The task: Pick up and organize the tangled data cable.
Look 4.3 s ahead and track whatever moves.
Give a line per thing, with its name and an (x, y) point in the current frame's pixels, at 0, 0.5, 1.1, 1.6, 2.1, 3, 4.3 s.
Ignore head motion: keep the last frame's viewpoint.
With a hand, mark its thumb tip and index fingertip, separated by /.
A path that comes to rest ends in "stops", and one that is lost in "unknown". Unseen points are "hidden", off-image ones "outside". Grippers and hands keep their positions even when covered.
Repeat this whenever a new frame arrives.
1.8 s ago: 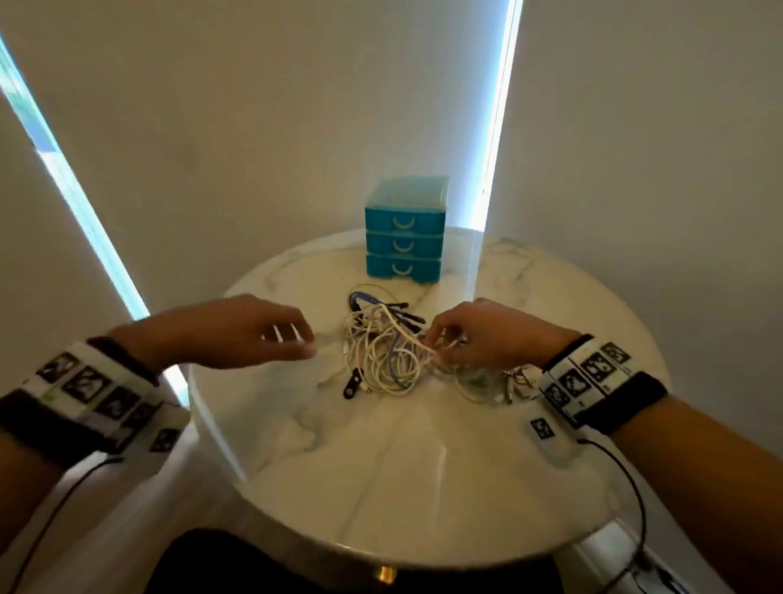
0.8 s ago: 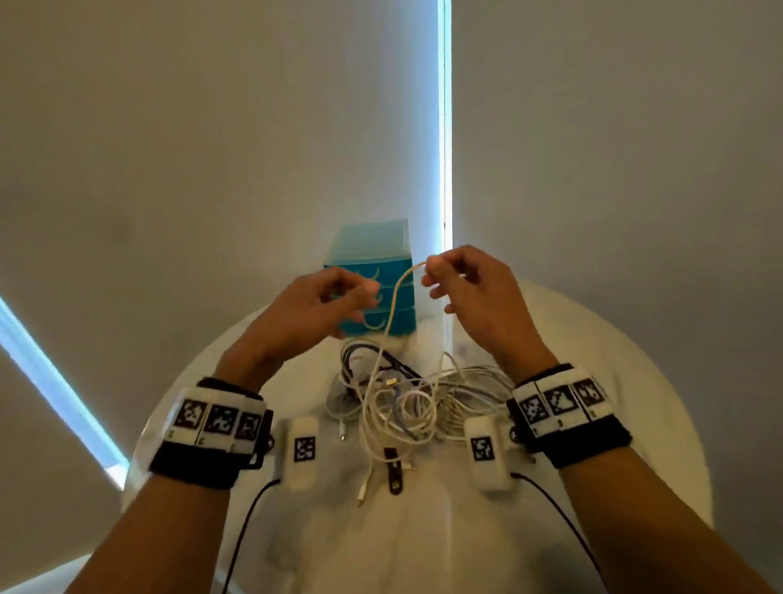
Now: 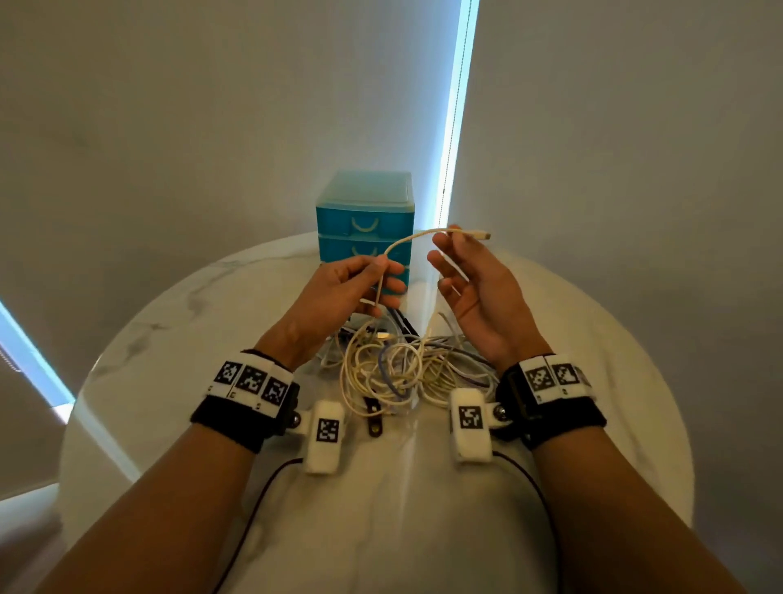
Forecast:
tangled bundle of cables: (398, 365) (388, 364) (386, 357) (389, 357) (396, 362) (414, 353) (417, 325)
white USB data cable: (410, 238) (398, 245) (401, 241) (401, 247) (426, 253) (487, 236) (381, 216)
left hand: (379, 256)/(397, 268) (374, 270)/(384, 273) (381, 256)/(389, 260) (376, 263)/(385, 265) (400, 274)/(405, 275) (389, 288)/(392, 307) (383, 260)/(390, 278)
right hand: (462, 235)/(447, 229) (445, 231)/(431, 226) (440, 240)/(419, 233) (447, 241)/(425, 234) (465, 235)/(440, 233) (592, 167)/(585, 154) (426, 199)/(427, 209)

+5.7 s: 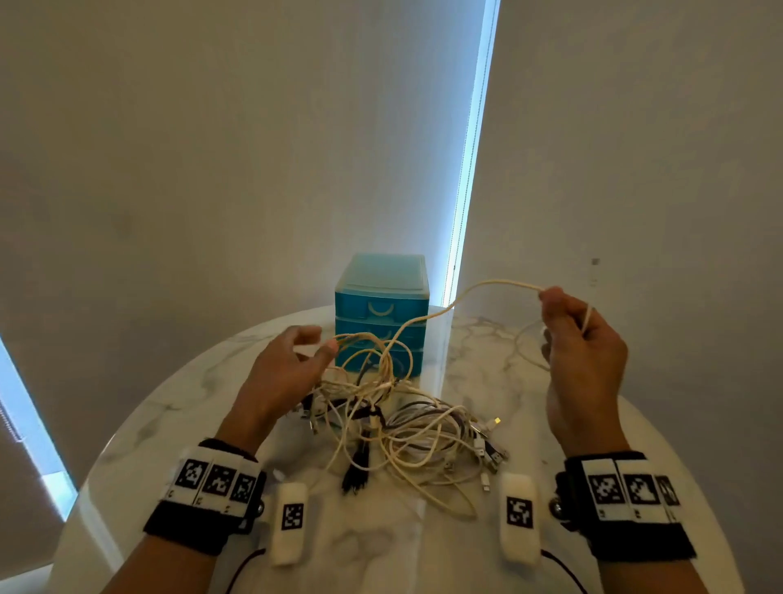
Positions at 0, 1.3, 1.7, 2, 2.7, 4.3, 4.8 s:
tangled bundle of cables: (398, 416) (371, 426) (418, 412) (438, 397) (427, 414) (440, 443) (440, 443)
white USB data cable: (489, 283) (385, 334) (439, 275) (526, 247) (439, 268) (180, 304) (411, 194)
left hand: (337, 336)/(328, 330) (343, 295)/(357, 287) (409, 361)/(412, 367) (407, 361)/(404, 342) (396, 327)/(396, 328) (109, 210)/(130, 212) (373, 124)/(382, 120)
right hand: (554, 293)/(549, 297) (370, 361)/(371, 351) (472, 313)/(453, 324) (540, 297)/(520, 294) (435, 318)/(446, 292) (551, 341)/(548, 359) (370, 268)/(366, 281)

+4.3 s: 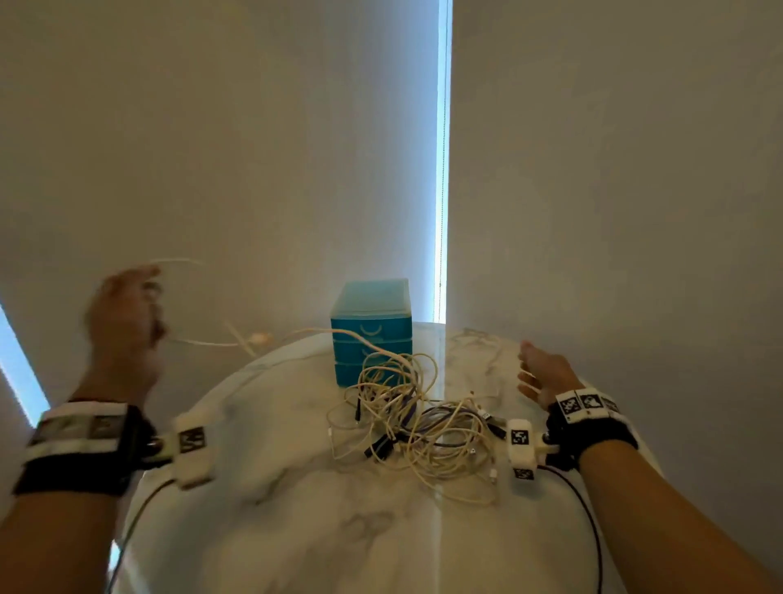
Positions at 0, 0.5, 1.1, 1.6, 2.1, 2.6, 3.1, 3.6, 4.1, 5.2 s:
tangled bundle of cables: (418, 426) (418, 426) (418, 426) (418, 426) (418, 426) (418, 426) (418, 426) (424, 439) (402, 373) (389, 414)
white USB data cable: (202, 342) (374, 244) (406, 261) (452, 348) (440, 326) (448, 325) (439, 343) (491, 285) (426, 286) (415, 358)
left hand: (144, 272)/(158, 272) (339, 203)/(347, 197) (347, 232)/(351, 223) (425, 326)/(431, 334) (421, 327)/(413, 327) (417, 338)/(413, 341) (431, 331)/(424, 299) (397, 396)/(400, 368) (362, 370)/(345, 331) (349, 411)/(375, 379)
right hand: (518, 343)/(519, 359) (349, 301)/(350, 309) (471, 274)/(451, 293) (530, 330)/(536, 348) (453, 295)/(461, 330) (448, 309)/(428, 338) (427, 338)/(429, 354) (486, 303)/(494, 299) (429, 292)/(423, 314) (424, 351)/(432, 364)

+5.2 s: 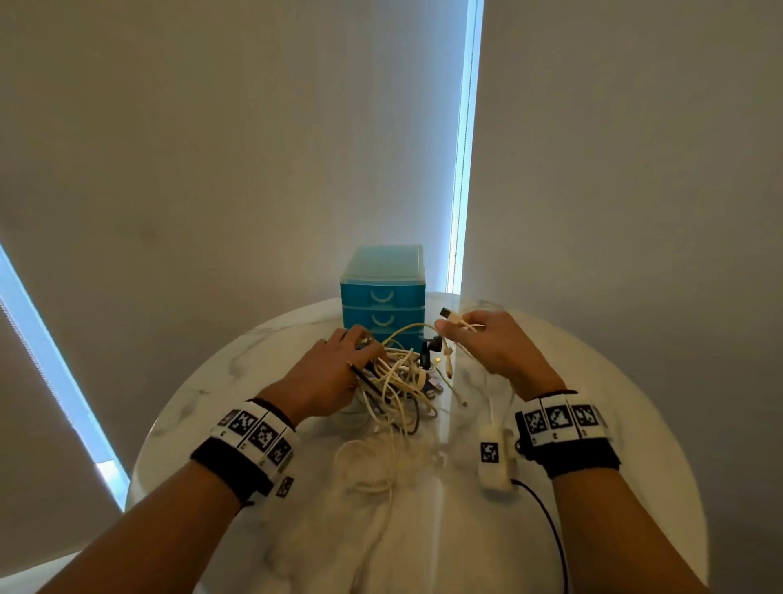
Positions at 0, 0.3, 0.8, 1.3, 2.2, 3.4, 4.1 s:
tangled bundle of cables: (398, 382) (396, 384) (407, 384) (407, 384) (396, 360) (406, 397) (381, 398)
white USB data cable: (428, 326) (430, 321) (493, 282) (464, 283) (403, 252) (443, 285) (492, 299)
left hand: (357, 378)/(385, 347) (364, 391)/(392, 352) (334, 404)/(392, 339) (442, 330)/(425, 325) (400, 201)/(401, 222) (446, 332)/(439, 295) (418, 362)/(419, 375)
right hand: (438, 319)/(445, 333) (441, 320)/(452, 345) (537, 283)/(529, 287) (501, 285)/(504, 280) (423, 352)/(433, 337) (452, 313)/(434, 335) (540, 279)/(522, 285)

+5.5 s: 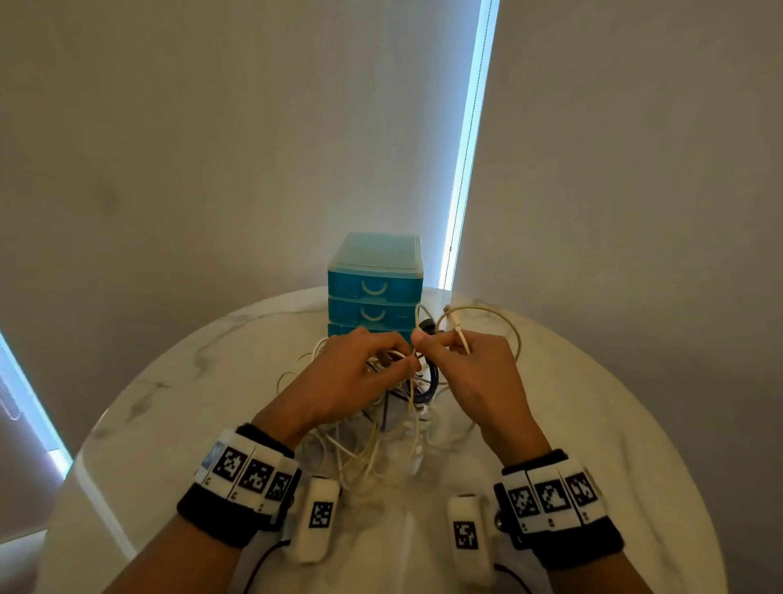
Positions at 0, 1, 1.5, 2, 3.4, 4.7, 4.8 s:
tangled bundle of cables: (373, 404) (378, 403) (374, 404) (372, 408) (396, 410) (396, 423) (396, 423)
white USB data cable: (483, 310) (460, 314) (518, 376) (486, 254) (490, 258) (452, 283) (447, 291)
left hand: (417, 359)/(418, 360) (412, 348)/(412, 358) (412, 352)/(409, 356) (414, 354)/(408, 359) (426, 387)/(430, 348) (394, 297)/(404, 300) (423, 323)/(429, 329)
right hand: (422, 331)/(420, 352) (475, 306)/(463, 313) (424, 321)/(420, 347) (470, 295)/(462, 316) (458, 307)/(437, 317) (473, 298)/(454, 310) (442, 305)/(424, 305)

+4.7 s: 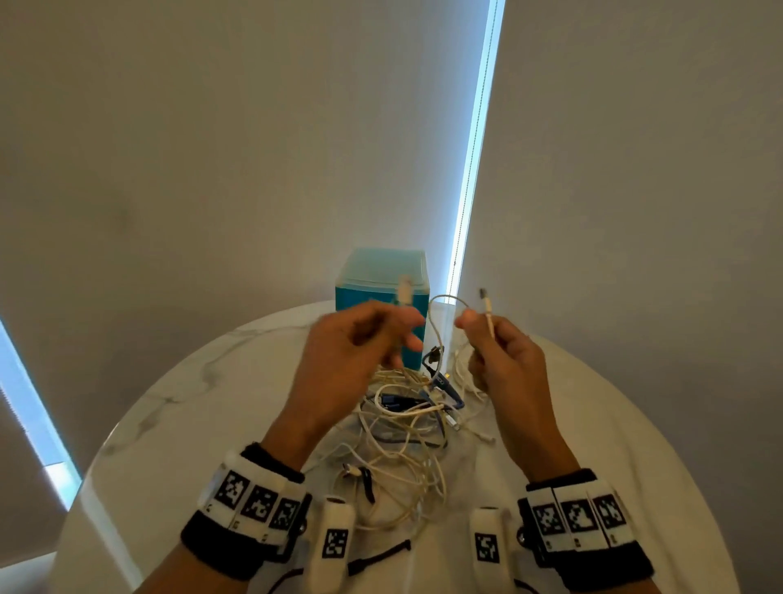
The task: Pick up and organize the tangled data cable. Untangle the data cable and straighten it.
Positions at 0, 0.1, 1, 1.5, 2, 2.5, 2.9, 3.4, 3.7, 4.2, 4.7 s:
white USB data cable: (459, 301) (455, 310) (430, 333) (351, 215) (505, 227) (492, 135) (521, 164) (546, 401) (538, 343) (470, 324) (536, 361)
left hand: (402, 316)/(412, 319) (431, 341)/(437, 347) (404, 294)/(426, 311) (232, 151)/(257, 158) (513, 177)/(470, 188) (376, 67)/(333, 147) (372, 79)/(346, 157) (509, 188)/(525, 231) (556, 220)/(560, 243) (468, 304)/(460, 303) (423, 402)/(420, 378)
right hand: (480, 316)/(461, 328) (449, 324)/(431, 324) (426, 339)/(416, 363) (446, 256)/(468, 290) (473, 229)/(494, 259) (570, 199)/(584, 231) (616, 269)/(605, 284) (730, 339)/(723, 329) (497, 302)/(483, 248) (455, 327)/(459, 342) (447, 385)/(455, 400)

